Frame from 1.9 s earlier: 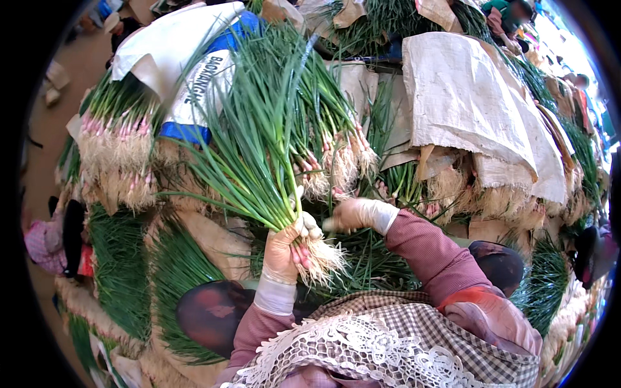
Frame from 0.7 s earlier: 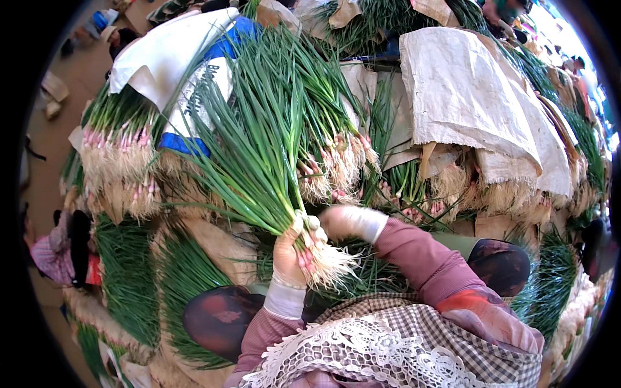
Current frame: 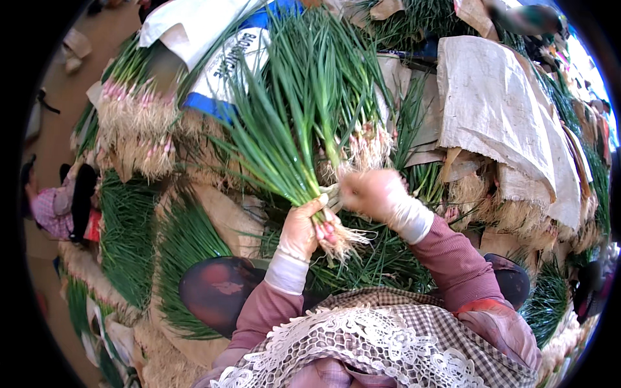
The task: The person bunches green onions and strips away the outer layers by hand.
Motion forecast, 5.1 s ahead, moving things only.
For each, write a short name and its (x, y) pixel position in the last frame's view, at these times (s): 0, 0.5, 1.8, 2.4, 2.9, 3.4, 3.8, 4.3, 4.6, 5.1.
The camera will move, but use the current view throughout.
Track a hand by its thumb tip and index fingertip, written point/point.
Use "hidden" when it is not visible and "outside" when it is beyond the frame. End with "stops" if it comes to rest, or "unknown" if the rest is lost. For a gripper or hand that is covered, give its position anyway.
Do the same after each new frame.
large bunch of green onions: (286, 155) (290, 154) (288, 153) (292, 148) (295, 150) (263, 151) (278, 159) (269, 159) (271, 153) (270, 154)
left hand: (320, 199)/(330, 194) (306, 199)/(314, 202) (333, 198)/(341, 198) (316, 200)/(324, 205) (325, 216)/(328, 217) (305, 191)/(311, 192) (319, 197)/(332, 199) (307, 207)/(312, 203) (312, 203)/(312, 203) (309, 196)/(319, 195)
right hand: (347, 197)/(357, 187) (309, 175)/(305, 187) (342, 171)/(351, 165) (338, 177)/(342, 181) (366, 125)/(366, 119) (367, 141)/(367, 139) (338, 193)/(337, 210) (323, 206)/(332, 203) (353, 140)/(363, 137) (397, 125)/(394, 124)

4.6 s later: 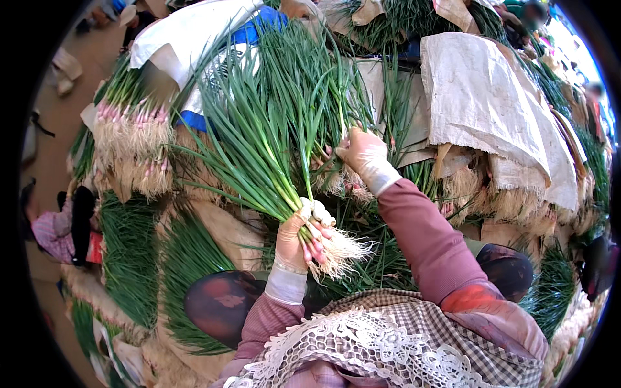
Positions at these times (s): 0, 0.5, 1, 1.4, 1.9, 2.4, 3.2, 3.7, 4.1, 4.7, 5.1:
large bunch of green onions: (264, 165) (263, 166) (264, 161) (273, 162) (284, 164) (272, 170) (278, 174) (268, 162) (266, 165) (279, 168) (268, 183)
left hand: (307, 211)/(308, 211) (305, 204)/(314, 202) (306, 204)/(308, 206) (311, 195)/(325, 200) (325, 204)/(335, 206) (319, 213)/(330, 211) (309, 224)/(320, 208) (308, 207)/(313, 200) (308, 207)/(316, 196) (317, 212)/(321, 204) (283, 232)/(299, 218)
right hand: (344, 146)/(354, 143) (386, 128)/(383, 128) (361, 130)/(362, 127) (340, 203)/(341, 203) (337, 163)/(326, 177) (346, 216)/(350, 210) (425, 122)/(418, 125) (395, 141)/(400, 137) (377, 132)/(375, 131) (342, 172)/(344, 179) (321, 175)/(331, 168)

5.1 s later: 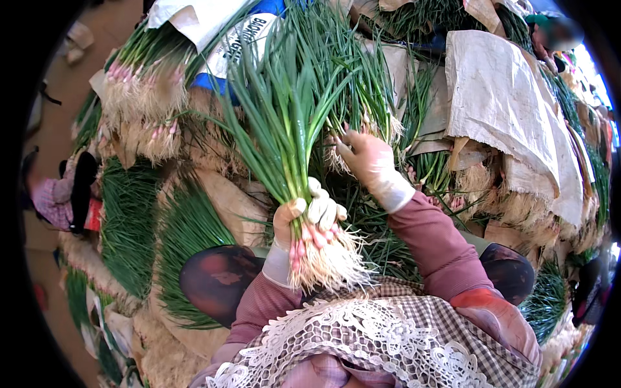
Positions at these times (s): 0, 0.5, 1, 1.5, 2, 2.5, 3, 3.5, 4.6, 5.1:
large bunch of green onions: (286, 150) (266, 138) (280, 145) (285, 141) (268, 143) (269, 143) (288, 142) (291, 145) (302, 139) (306, 140)
left hand: (296, 204)/(315, 190) (316, 176)/(327, 165) (329, 183)/(343, 182) (321, 188)/(337, 181) (306, 179)/(317, 171) (303, 181)/(317, 165) (323, 183)/(340, 184) (323, 188)/(336, 187) (330, 185)/(346, 183) (335, 195)/(348, 196)
right hand: (337, 152)/(347, 145) (373, 134)/(376, 135) (354, 142)/(332, 160) (340, 179)/(345, 171) (400, 126)/(408, 123) (379, 110)/(372, 113) (350, 187)/(346, 187) (331, 164)/(327, 173) (338, 162)/(336, 160) (345, 138)/(342, 154)

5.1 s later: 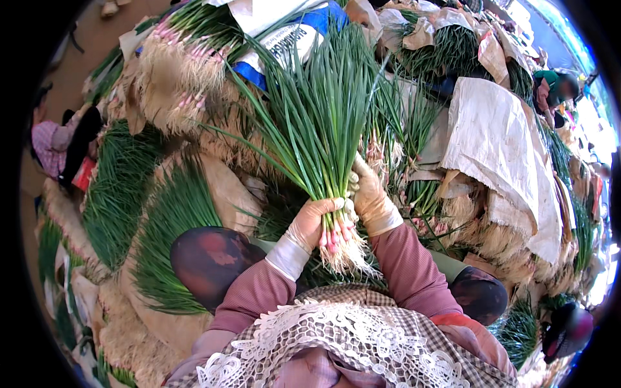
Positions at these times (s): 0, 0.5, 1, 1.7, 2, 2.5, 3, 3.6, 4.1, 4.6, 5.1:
large bunch of green onions: (320, 145) (326, 148) (329, 155) (319, 132) (151, 203) (202, 237) (186, 206) stops
small bunch of green onions: hidden hidden hidden hidden hidden hidden (334, 157) (336, 154) (334, 159) (355, 167) (337, 155)
left hand: (338, 197)/(348, 201) (344, 203)/(350, 197) (349, 207)/(348, 207) (303, 194)/(331, 203) (152, 249)/(168, 224) (215, 260)/(224, 262) (159, 261)/(150, 261) (289, 176)/(293, 172) (340, 193)/(344, 198) (330, 196)/(334, 209) (326, 190)/(330, 208)
right hand: (355, 150)/(350, 163) (373, 151)/(369, 161) (363, 163)/(368, 168) (379, 201)/(382, 196) (379, 195)/(376, 193) (387, 201)/(384, 200) (342, 196)/(341, 189) (328, 182)/(328, 179) (366, 213)/(367, 211) (341, 182)/(338, 187) (333, 177)/(319, 189)

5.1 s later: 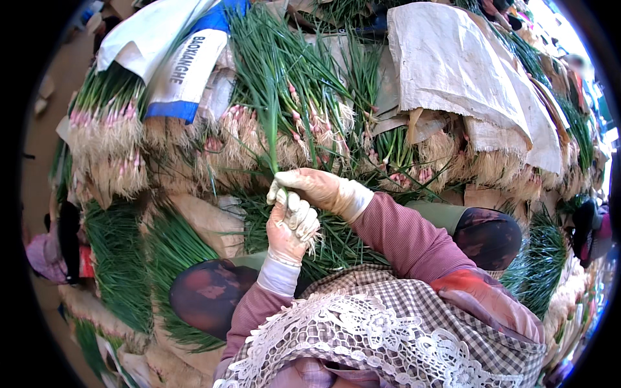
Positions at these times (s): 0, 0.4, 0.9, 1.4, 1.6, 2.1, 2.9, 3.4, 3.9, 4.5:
small bunch of green onions: (274, 150) (263, 146) (264, 149) (268, 143) (272, 146) (271, 146) (231, 146) (259, 148) (254, 152) (248, 159)
left hand: (276, 192)/(287, 210) (279, 179)/(298, 201) (292, 164)/(307, 159) (294, 167)/(308, 167) (302, 171)/(318, 176) (289, 165)/(303, 166) (262, 166)/(279, 162) (283, 170)/(297, 166) (287, 172)/(300, 167) (282, 176)/(294, 170)
right hand: (281, 174)/(272, 191) (305, 176)/(313, 178) (335, 138)/(338, 135) (356, 134)/(364, 134) (349, 123)/(359, 126) (336, 142)/(340, 138) (364, 119)/(368, 121) (339, 125)/(339, 128) (342, 119)/(342, 119) (306, 167)/(309, 159)

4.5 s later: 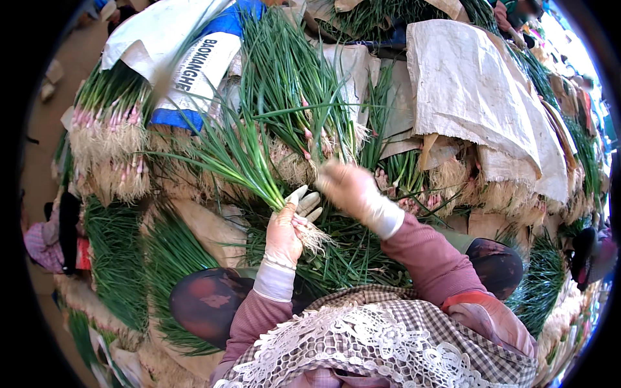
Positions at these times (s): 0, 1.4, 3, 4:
small bunch of green onions: (257, 175) (252, 183) (274, 182) (279, 181)
left hand: (292, 195)/(304, 189) (287, 202)/(301, 195) (299, 207)/(314, 197) (316, 206)/(324, 212)
right hand: (317, 187)/(320, 178) (348, 157)/(357, 154) (340, 215)/(341, 210) (299, 193)/(303, 188)

